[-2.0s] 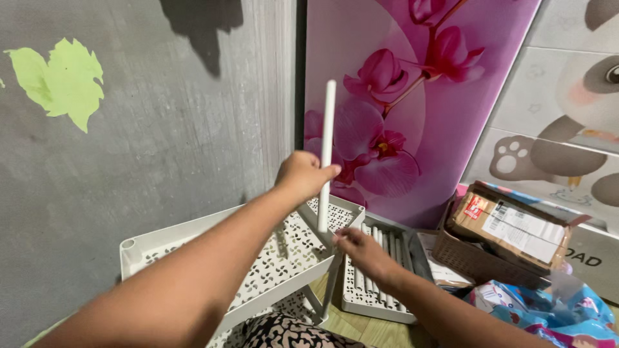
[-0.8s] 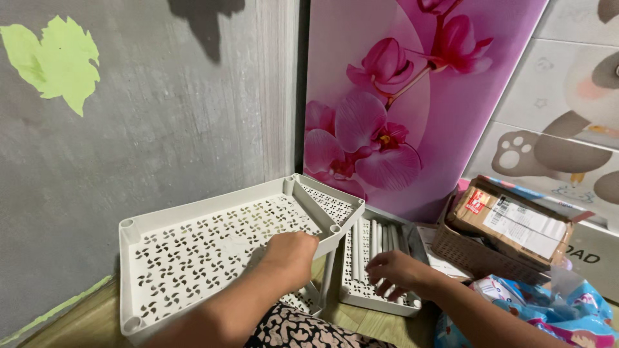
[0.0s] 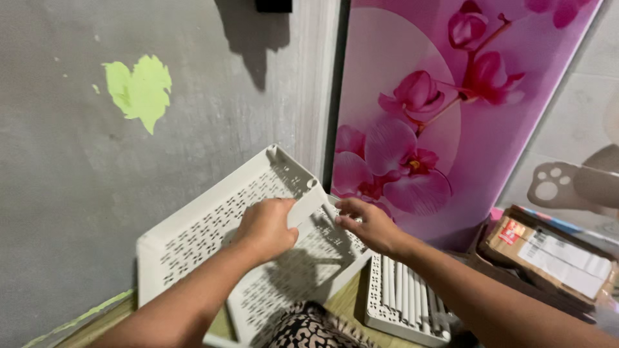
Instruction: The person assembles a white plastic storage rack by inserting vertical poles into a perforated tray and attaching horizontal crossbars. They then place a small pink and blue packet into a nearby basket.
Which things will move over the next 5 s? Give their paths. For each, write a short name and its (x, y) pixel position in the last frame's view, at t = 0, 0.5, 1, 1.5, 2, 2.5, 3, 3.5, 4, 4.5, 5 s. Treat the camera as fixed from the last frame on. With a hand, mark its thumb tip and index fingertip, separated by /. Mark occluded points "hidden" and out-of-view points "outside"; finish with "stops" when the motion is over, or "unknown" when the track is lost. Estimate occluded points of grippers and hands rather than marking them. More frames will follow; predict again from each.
white perforated tray: (221, 224) (291, 205) (298, 194) (300, 191) (304, 190) (304, 180) (321, 155) (304, 162) (266, 162) (262, 162) (285, 152)
white perforated tray with four poles: (295, 276) (393, 283) (403, 292) (403, 293) (406, 292) (396, 293) (338, 313) (324, 314) (319, 312) (321, 309) (286, 305)
left hand: (294, 230)/(298, 212) (306, 220)/(291, 200) (309, 208)/(296, 170) (310, 203)/(299, 169) (314, 200)/(307, 167) (318, 186)/(314, 158) (306, 155)/(314, 124) (264, 169)/(275, 146) (308, 159)/(309, 134) (318, 156)/(321, 122) (299, 144)/(308, 111)
right hand: (336, 219)/(335, 208) (327, 186)/(330, 195) (314, 190)/(313, 207) (312, 191)/(311, 201) (317, 191)/(318, 208) (315, 182)/(314, 185) (403, 151)/(397, 166) (365, 159)/(349, 169) (332, 152)/(317, 167) (333, 148)/(327, 170) (349, 171)/(339, 176)

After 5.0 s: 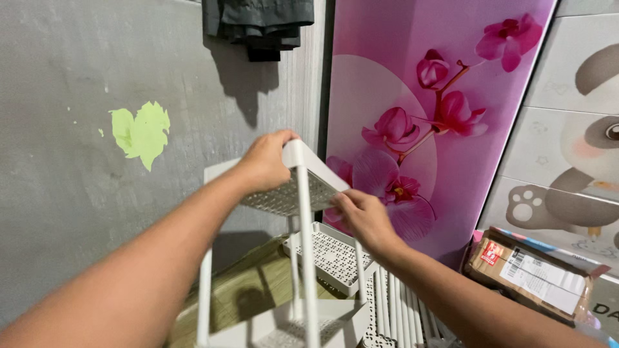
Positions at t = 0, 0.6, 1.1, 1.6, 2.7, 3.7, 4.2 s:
white perforated tray: (280, 184) (313, 185) (277, 193) (306, 185) (243, 192) (294, 184) (293, 191)
white perforated tray with four poles: (285, 331) (294, 333) (323, 315) (324, 325) (316, 331) (275, 339) (278, 335)
left hand: (292, 176)/(300, 146) (245, 178)/(250, 151) (246, 209)/(262, 182) (289, 200)/(286, 176) (300, 189)/(297, 167) (246, 182)/(260, 151) (208, 190)/(217, 173)
right hand: (339, 199)/(330, 203) (397, 207)/(392, 218) (348, 196)/(343, 194) (373, 189)/(368, 183) (315, 181)/(317, 203) (394, 221)/(394, 224) (381, 211)/(370, 227)

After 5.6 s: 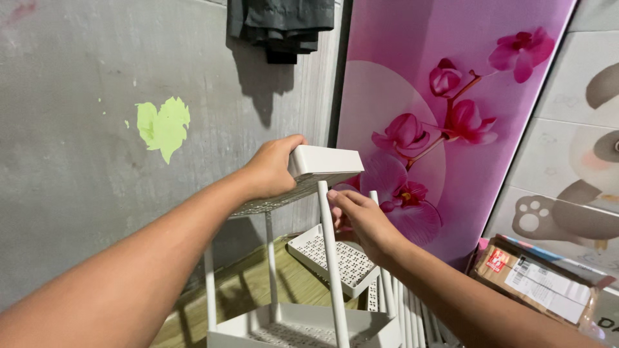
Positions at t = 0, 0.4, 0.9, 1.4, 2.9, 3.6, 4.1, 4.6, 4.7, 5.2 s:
white perforated tray: (300, 179) (297, 184) (285, 198) (290, 202) (238, 213) (237, 212) (248, 206) (260, 202) (261, 201) (278, 196)
white perforated tray with four poles: (300, 333) (320, 328) (321, 325) (307, 328) (274, 334) (281, 340) (283, 342) (281, 342) (282, 340) (285, 336)
left hand: (295, 176)/(305, 153) (316, 194)/(322, 157) (216, 228)/(224, 207) (235, 227)/(243, 205) (287, 218)/(292, 190) (291, 216)/(292, 187) (300, 214)/(291, 191) (304, 212)/(305, 186) (304, 213)/(303, 186) (242, 205)/(265, 185)
right hand: (328, 189)/(329, 211) (339, 207)/(343, 223) (359, 212)/(357, 222) (358, 237)/(370, 212) (298, 216)/(287, 228) (296, 210)/(292, 228) (302, 208)/(298, 222) (308, 205)/(302, 220) (308, 206)/(300, 220) (324, 204)/(316, 213)

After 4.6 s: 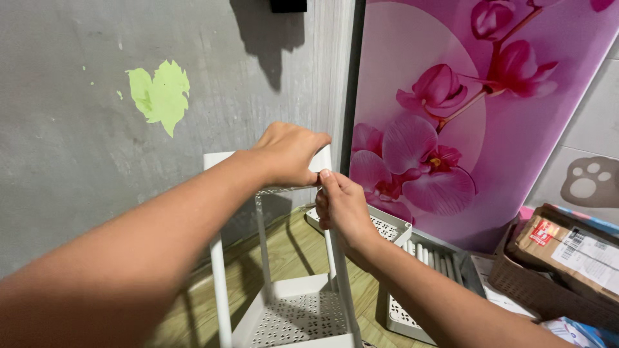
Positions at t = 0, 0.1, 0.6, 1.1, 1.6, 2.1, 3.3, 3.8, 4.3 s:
white perforated tray: (269, 169) (270, 168) (289, 162) (295, 157) (297, 159) (327, 157) (421, 124) (483, 169) (457, 238)
white perforated tray with four poles: (298, 317) (299, 316) (302, 309) (293, 302) (282, 289) (309, 284) (312, 281) (290, 263) (278, 269)
left hand: (319, 179)/(319, 149) (318, 180)/(318, 150) (249, 173)/(274, 149) (248, 165)/(267, 152) (255, 168)/(270, 155) (284, 180)/(266, 146) (341, 119)/(354, 140) (262, 120)/(259, 138) (264, 178)/(262, 190)
right hand: (323, 171)/(316, 188) (324, 172)/(315, 188) (341, 170)/(333, 179) (340, 180)/(333, 189) (341, 220)/(348, 152) (352, 203)/(349, 167) (414, 60)/(424, 91) (417, 80)/(453, 99) (390, 150)/(419, 153)

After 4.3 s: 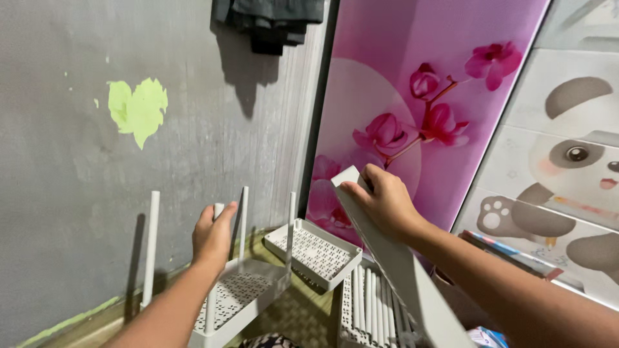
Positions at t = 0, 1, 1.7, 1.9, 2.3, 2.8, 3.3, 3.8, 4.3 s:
white perforated tray: (397, 261) (312, 218) (335, 201) (351, 208) (361, 206) (337, 224) (320, 228) (325, 235) (325, 235)
white perforated tray with four poles: (235, 298) (238, 298) (238, 298) (238, 298) (238, 298) (238, 298) (238, 298) (239, 292) (276, 267)
left hand: (231, 205)/(228, 217) (244, 167)/(263, 202) (298, 216)/(301, 218) (341, 236)/(332, 232) (358, 241)/(334, 236) (308, 238)/(297, 212) (303, 242)/(304, 222) (306, 248)/(303, 243) (293, 196)/(290, 192)
right hand: (345, 186)/(368, 190) (350, 255)/(345, 247) (399, 236)/(387, 248) (379, 243)/(369, 260) (382, 237)/(375, 244) (356, 250)/(349, 257) (334, 253)/(331, 258) (350, 264)/(352, 270) (360, 251)/(356, 257)

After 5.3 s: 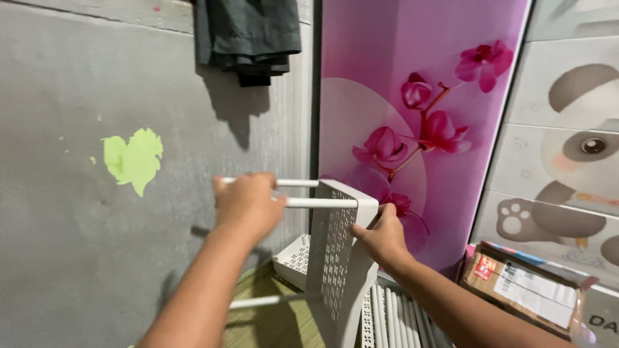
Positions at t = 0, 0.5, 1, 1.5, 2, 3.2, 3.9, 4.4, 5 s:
white perforated tray with four poles: (339, 256) (317, 262) (314, 274) (311, 299) (306, 294) (310, 307) (313, 303) (309, 308) (253, 289)
left hand: (282, 200)/(276, 194) (299, 239)/(295, 235) (298, 258)/(293, 257) (302, 298)/(297, 297) (320, 295)/(321, 293) (321, 293)/(315, 297) (317, 297)/(322, 291) (327, 296)/(327, 303) (290, 268)/(295, 271)
right hand: (351, 227)/(374, 214) (327, 247)/(351, 232) (321, 267)/(344, 252) (321, 302)/(340, 276) (327, 306)/(315, 259) (319, 303)/(317, 259) (325, 299)/(323, 257) (325, 307)/(322, 259) (308, 290)/(307, 298)

